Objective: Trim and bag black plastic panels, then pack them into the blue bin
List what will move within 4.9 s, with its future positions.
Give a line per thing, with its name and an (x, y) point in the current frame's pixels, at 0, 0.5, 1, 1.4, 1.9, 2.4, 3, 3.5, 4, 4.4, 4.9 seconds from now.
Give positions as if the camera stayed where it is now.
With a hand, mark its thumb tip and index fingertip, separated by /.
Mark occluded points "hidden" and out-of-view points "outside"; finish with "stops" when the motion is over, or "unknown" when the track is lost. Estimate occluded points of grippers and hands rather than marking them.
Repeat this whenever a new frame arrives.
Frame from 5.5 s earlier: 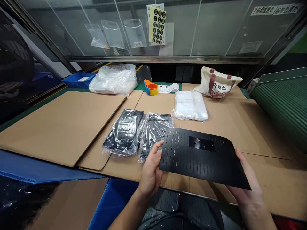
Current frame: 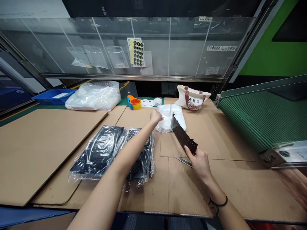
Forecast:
black slotted plastic panel: (182, 135) (182, 145) (181, 145) (190, 143) (190, 143) (188, 145) (187, 144) (183, 143) (192, 144) (190, 152) (191, 156)
clear plastic bag: (166, 116) (170, 116) (171, 118) (172, 118) (175, 118) (175, 119) (181, 128) (182, 139) (190, 140) (186, 153) (188, 156)
left hand: (166, 112)/(164, 112) (168, 118)/(166, 119) (170, 122)/(169, 123) (175, 125)/(177, 122) (168, 121)/(171, 120) (173, 128)/(176, 123) (183, 143)/(190, 134) (203, 173)/(211, 159) (180, 170)/(172, 145) (161, 144)/(159, 133) (153, 138)/(156, 132)
right hand: (185, 146)/(188, 154) (191, 152)/(188, 151) (189, 155)/(188, 152) (192, 156)/(193, 154) (194, 156)/(195, 152) (191, 158)/(192, 155) (188, 160)/(189, 156) (194, 160)/(189, 160) (200, 160)/(197, 155) (201, 171)/(202, 158) (212, 167)/(203, 161)

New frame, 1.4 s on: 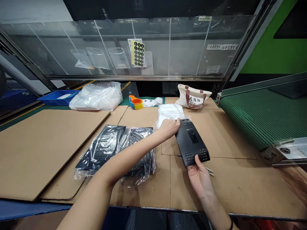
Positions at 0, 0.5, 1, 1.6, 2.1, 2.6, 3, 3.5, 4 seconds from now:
black slotted plastic panel: (191, 141) (191, 141) (189, 143) (188, 142) (184, 141) (193, 141) (190, 150) (192, 153) (191, 150)
clear plastic bag: (173, 117) (175, 116) (175, 118) (182, 127) (183, 137) (190, 138) (187, 151) (188, 154) (189, 151)
left hand: (176, 124)/(178, 121) (169, 119)/(172, 119) (174, 127)/(177, 122) (184, 141)/(191, 133) (203, 170)/(211, 156) (181, 166)/(172, 142) (162, 142)/(160, 131) (155, 136)/(157, 130) (174, 155)/(173, 163)
right hand: (193, 154)/(193, 152) (195, 154)/(195, 150) (192, 156)/(193, 153) (189, 157)/(190, 154) (195, 158)/(190, 158) (200, 157)/(198, 152) (202, 168)/(202, 155) (212, 164)/(204, 159) (201, 169)/(195, 158)

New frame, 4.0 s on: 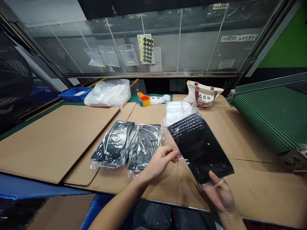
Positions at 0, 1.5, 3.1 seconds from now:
black slotted plastic panel: (200, 148) (193, 146) (150, 146)
clear plastic bag: (199, 149) (193, 149) (150, 148)
stack of bagged black panels: (145, 148) (145, 148) (146, 155)
left hand: (183, 152)/(181, 160) (187, 162)/(192, 155) (141, 146)/(138, 137)
right hand: (210, 167)/(204, 156) (204, 168)/(192, 153) (165, 148)/(166, 144)

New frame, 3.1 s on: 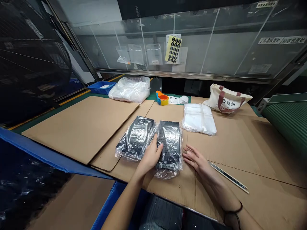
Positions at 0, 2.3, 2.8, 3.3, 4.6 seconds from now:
stack of bagged black panels: (169, 153) hidden (74, 180) (85, 177) (73, 181)
right hand: (187, 150)/(186, 145) outside (144, 189)/(137, 189) (140, 193)/(132, 194) (163, 167)/(163, 158)

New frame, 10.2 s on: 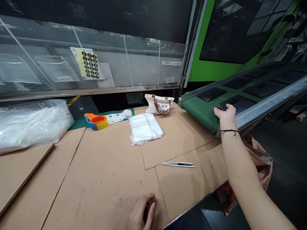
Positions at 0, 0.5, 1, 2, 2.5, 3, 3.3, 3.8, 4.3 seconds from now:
black slotted plastic panel: (237, 103) (232, 94) (150, 135) (147, 160) (144, 155) (148, 151) (148, 148) (147, 147) (149, 146)
right hand: (227, 103)/(222, 102) (233, 93)/(230, 92) (149, 156)/(150, 150) (169, 143)/(165, 147) (168, 143)/(165, 145) (172, 138)/(167, 141) (173, 138)/(166, 141) (169, 140)/(162, 142) (165, 149)/(170, 134)

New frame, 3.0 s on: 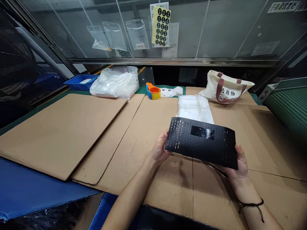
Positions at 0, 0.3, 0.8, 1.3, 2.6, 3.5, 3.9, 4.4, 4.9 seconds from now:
black slotted plastic panel: (201, 142) (202, 140) (201, 137) (209, 139) (210, 140) (210, 139) (205, 138) (233, 117) (249, 123)
left hand: (167, 132)/(175, 133) (170, 129)/(173, 133) (171, 130)/(172, 128) (178, 142)/(174, 121) (179, 146)/(162, 124) (177, 144)/(163, 124) (174, 143)/(165, 122) (175, 137)/(174, 125) (186, 122)/(188, 122)
right hand: (235, 140)/(222, 139) (238, 141)/(221, 138) (230, 141)/(215, 137) (217, 147)/(241, 136) (219, 148)/(249, 135) (220, 148)/(249, 139) (215, 147)/(230, 134) (232, 138)/(232, 135) (245, 136)/(241, 134)

